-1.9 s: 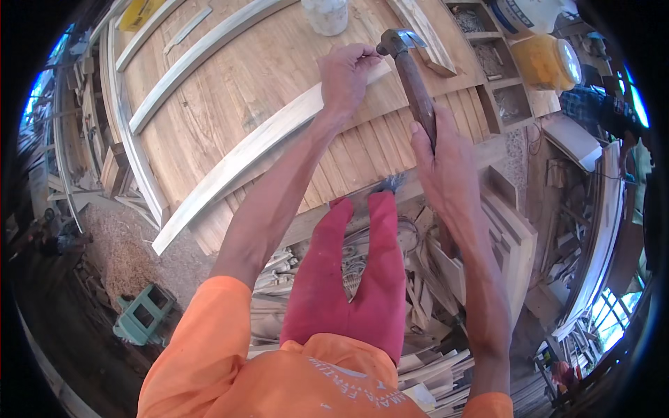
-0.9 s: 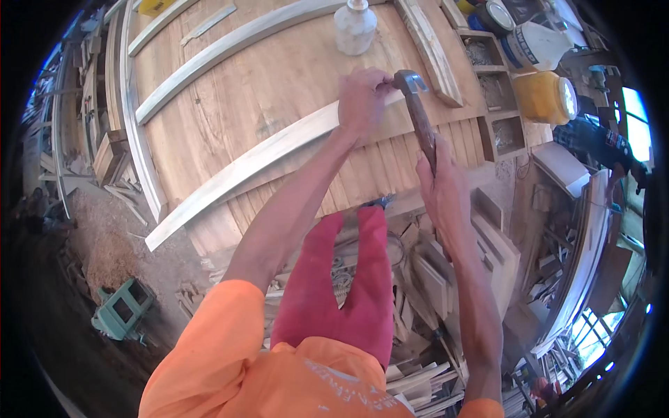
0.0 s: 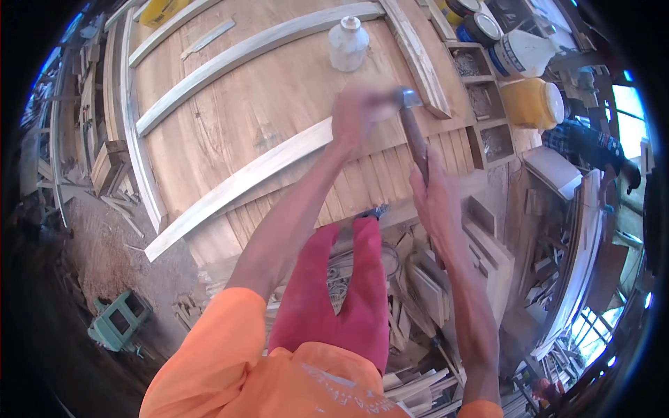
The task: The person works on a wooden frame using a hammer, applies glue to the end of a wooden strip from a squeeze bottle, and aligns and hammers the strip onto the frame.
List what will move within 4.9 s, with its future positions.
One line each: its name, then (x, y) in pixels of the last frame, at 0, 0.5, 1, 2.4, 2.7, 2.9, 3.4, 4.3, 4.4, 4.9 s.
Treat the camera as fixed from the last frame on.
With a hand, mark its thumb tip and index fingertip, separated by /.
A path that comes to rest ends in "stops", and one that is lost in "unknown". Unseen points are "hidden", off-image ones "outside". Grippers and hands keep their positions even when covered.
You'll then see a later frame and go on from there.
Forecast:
claw hammer with wooden handle: (419, 148) (424, 142) (420, 142) (461, 310) (458, 305) (460, 301) (458, 312) (455, 307) (453, 307) (448, 309)
left hand: (380, 96)/(382, 92) (333, 96)/(332, 90) (329, 101)/(328, 90) (489, 154)/(492, 146) (498, 157)/(497, 134) (500, 164)/(500, 150) (471, 102)/(472, 102) (491, 91)/(493, 82) (493, 115)/(491, 111) (509, 185)/(512, 179)
right hand: (414, 164)/(425, 141) (418, 162)/(429, 141) (414, 158)/(423, 142) (457, 307)/(454, 315) (454, 308)/(452, 315) (455, 305)/(452, 314) (452, 315)/(448, 323) (449, 312)/(446, 321) (448, 312)/(444, 320) (443, 313)/(440, 323)

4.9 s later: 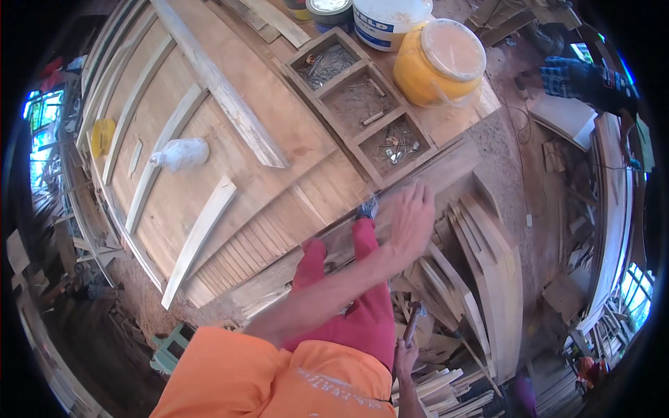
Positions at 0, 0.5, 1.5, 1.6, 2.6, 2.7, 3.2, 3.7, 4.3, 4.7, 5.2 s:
left hand: (424, 200)/(427, 191) (387, 152)/(388, 156) (347, 125)/(347, 120) (348, 127)/(348, 123) (374, 170)/(379, 160) (361, 174)/(369, 156) (356, 190)/(371, 157) (386, 143)/(386, 138) (376, 140)/(377, 141) (369, 134)/(368, 127) (391, 152)/(390, 149)

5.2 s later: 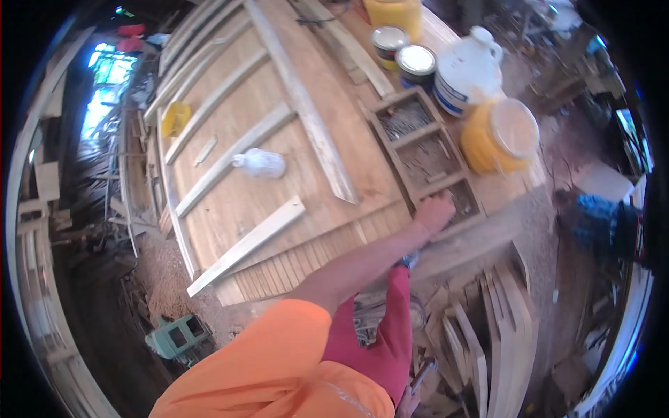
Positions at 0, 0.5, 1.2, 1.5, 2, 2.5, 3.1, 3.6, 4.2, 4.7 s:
claw hammer with wooden handle: (416, 385) (432, 372) (213, 216) (213, 216) (214, 218) (214, 218) (214, 218) (214, 218) (209, 216) (212, 245)
pale wooden strip: (246, 246) (246, 246) (246, 246) (246, 246) (246, 246) (246, 246) (246, 246) (246, 246) (246, 246) (249, 231)
left hand: (439, 208)/(439, 206) (441, 204)/(444, 186) (138, 223)/(139, 218) (144, 156)/(145, 152) (174, 114)/(176, 112) (183, 114)/(185, 113) (166, 116)/(167, 117) (153, 119)/(156, 116) (145, 268)/(149, 265) (185, 289)/(188, 288)
right hand: (408, 382)/(403, 389) (417, 380)/(421, 378) (218, 221)/(213, 211) (217, 222)/(209, 208) (218, 227)/(213, 212) (219, 228)/(215, 213) (218, 226)/(214, 212) (222, 227)/(217, 213) (212, 218)/(209, 207) (224, 258)/(224, 242)

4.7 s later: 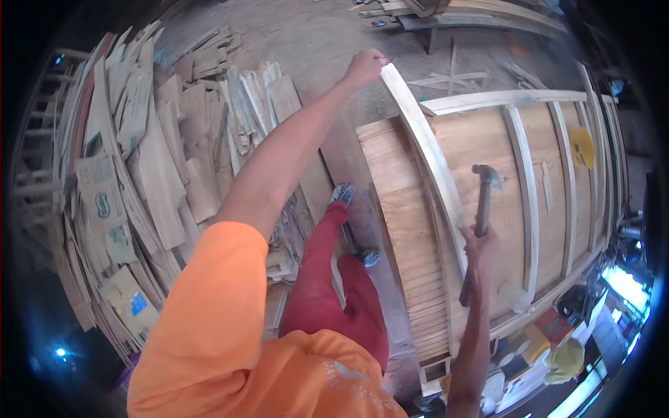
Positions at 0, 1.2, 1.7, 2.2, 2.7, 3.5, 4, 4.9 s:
claw hammer with wooden handle: (482, 222) (431, 324) (429, 311) (429, 312) (455, 293) (480, 222) (477, 214) (476, 238)
pale wooden strip: (442, 180) (431, 270) (433, 259) (432, 257) (430, 262) stops
left hand: (383, 59)/(380, 59) (471, 162)/(470, 160) (474, 152)/(476, 150) (473, 155)/(475, 153) (471, 156)/(473, 156) (471, 159)/(473, 156) (468, 157)/(473, 154) (463, 210)/(453, 178)
right hand: (460, 224)/(474, 224) (421, 324)/(434, 322) (414, 312)/(427, 310) (416, 312)/(430, 310) (449, 296)/(451, 294) (472, 222)/(476, 223) (472, 216)/(475, 216) (466, 234)/(472, 235)

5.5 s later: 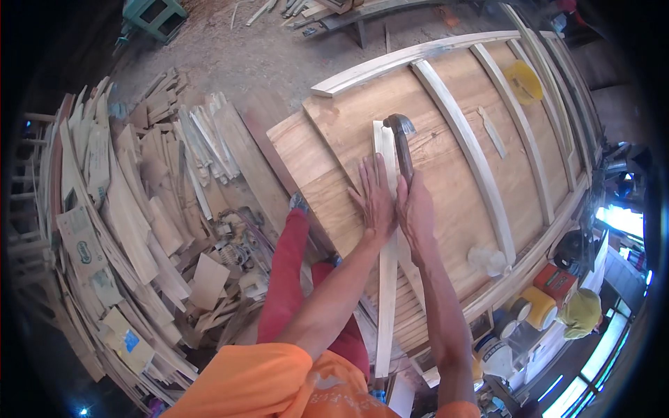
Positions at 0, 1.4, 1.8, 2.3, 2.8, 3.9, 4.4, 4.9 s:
claw hammer with wooden handle: (406, 169) (400, 169) (407, 166) (407, 169) (413, 171) (448, 194) stops
pale wooden strip: (389, 251) (387, 248) (389, 248) (386, 248) (388, 249) (377, 236) (386, 267) (261, 175)
left hand: (401, 177)/(374, 153) (396, 178)/(371, 153) (397, 180)/(372, 153) (397, 182)/(372, 152) (399, 181)/(373, 153) (388, 191)/(358, 158) (389, 183)/(350, 130) unknown
right hand: (402, 177)/(409, 175) (398, 176)/(406, 180) (401, 173)/(410, 180) (402, 174)/(411, 180) (404, 175)/(412, 179) (412, 228)/(433, 218) (374, 298)/(402, 284) (475, 259)/(500, 276)

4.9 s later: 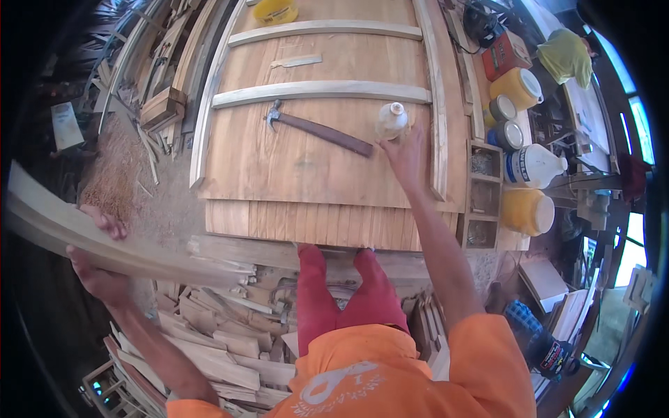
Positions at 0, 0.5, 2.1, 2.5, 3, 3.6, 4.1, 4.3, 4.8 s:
pale wooden strip: (120, 254) (204, 257) (246, 295) (251, 317) (268, 318) (269, 345) (258, 351) (258, 351) (251, 346)
white glue squeeze bottle: (392, 121) (443, 158) outside outside outside outside outside (497, 386) (493, 393)
left hand: (70, 251)/(84, 199) (186, 247)/(227, 250) (259, 303)/(273, 293) (266, 324)/(272, 320) (270, 328)/(283, 322) (271, 356)/(287, 344) (258, 362)/(267, 351) (257, 362)/(269, 351) (250, 358)/(265, 350)
right hand: (380, 133)/(417, 116) (450, 180)/(461, 135) outside outside outside outside outside/(544, 404) (493, 416)/(526, 384) (477, 417)/(520, 394)

